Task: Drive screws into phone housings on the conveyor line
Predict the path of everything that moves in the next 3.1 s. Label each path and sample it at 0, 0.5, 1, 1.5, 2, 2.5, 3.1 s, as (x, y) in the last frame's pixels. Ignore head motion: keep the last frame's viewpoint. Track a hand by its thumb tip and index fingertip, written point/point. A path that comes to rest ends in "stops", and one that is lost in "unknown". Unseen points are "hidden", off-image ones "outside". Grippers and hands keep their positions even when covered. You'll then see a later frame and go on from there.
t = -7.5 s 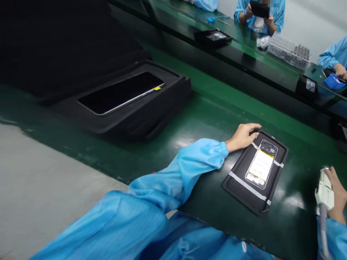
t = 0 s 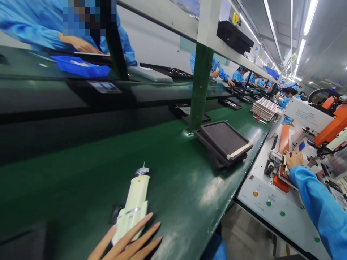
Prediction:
white electric screwdriver: (134, 204) (134, 204) (197, 176) (202, 165) (184, 177) stops
phone housing with yellow tab: (286, 165) (290, 166) (293, 149) (293, 149) (293, 149) hidden hidden
right hand: (288, 152)/(290, 155) (301, 168)/(302, 164) (286, 215)/(284, 222) (304, 207)/(301, 212) unknown

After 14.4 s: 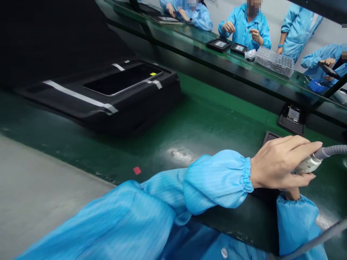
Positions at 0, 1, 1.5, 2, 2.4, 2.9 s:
white electric screwdriver: (308, 163) (308, 164) (324, 179) (334, 197) (316, 188) (316, 188)
left hand: (315, 173)/(321, 147) (314, 173)/(322, 149) (275, 147)/(278, 137) (259, 178)/(269, 171) (248, 180)/(261, 177) (267, 174)/(269, 159)

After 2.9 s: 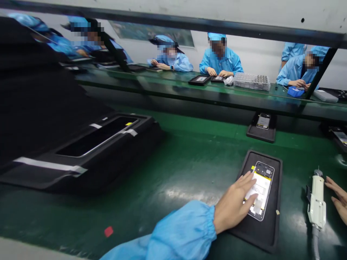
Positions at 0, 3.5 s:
phone housing with yellow tab: (259, 190) (278, 184)
left hand: (256, 197)/(258, 178) (260, 193)/(275, 195)
right hand: (331, 197)/(324, 184) outside

